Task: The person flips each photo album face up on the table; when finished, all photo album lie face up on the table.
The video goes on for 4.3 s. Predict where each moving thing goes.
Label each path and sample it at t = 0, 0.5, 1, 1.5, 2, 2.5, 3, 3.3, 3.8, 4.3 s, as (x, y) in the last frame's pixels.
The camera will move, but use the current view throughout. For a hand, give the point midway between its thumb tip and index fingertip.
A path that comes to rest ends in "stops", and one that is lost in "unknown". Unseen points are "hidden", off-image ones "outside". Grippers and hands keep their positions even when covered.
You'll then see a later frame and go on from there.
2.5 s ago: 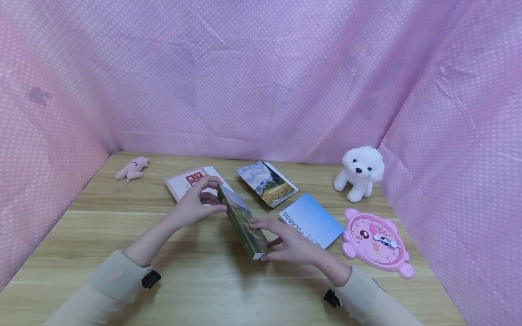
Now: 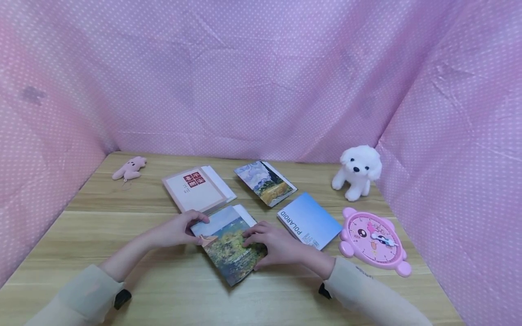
left hand: (202, 234) (200, 237) (200, 228) (228, 210) (263, 204) (286, 216) (288, 216) (286, 214) stops
right hand: (245, 261) (243, 264) (248, 261) (269, 242) (303, 225) (324, 225) (324, 229) (322, 229) stops

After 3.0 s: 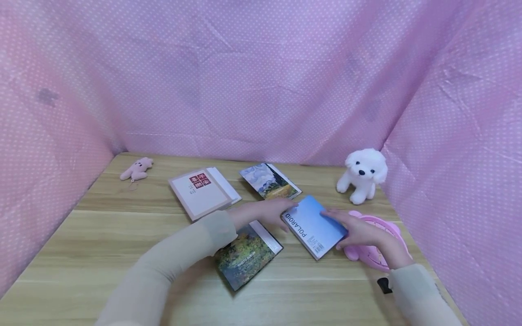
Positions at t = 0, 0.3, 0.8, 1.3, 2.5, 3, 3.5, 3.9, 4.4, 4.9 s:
blue Polaroid photo album: (314, 226) (314, 227) (313, 226) (312, 226) (312, 220) (314, 216) (315, 216) (316, 217) (316, 218) (314, 221)
left hand: (293, 218) (291, 216) (290, 213) (289, 214) (293, 204) (297, 199) stops

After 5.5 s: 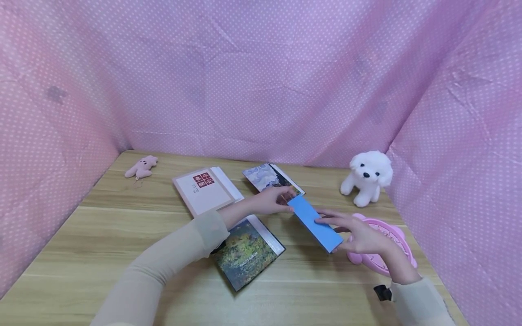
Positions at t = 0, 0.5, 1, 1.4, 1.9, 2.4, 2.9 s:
blue Polaroid photo album: (315, 225) (310, 229) (307, 234) (308, 236) (308, 234) (309, 231) (310, 230)
left hand: (294, 206) (288, 212) (284, 215) (281, 219) (279, 224) stops
right hand: (323, 237) (318, 244) (315, 247) (314, 248) (314, 250) (313, 246) (313, 245)

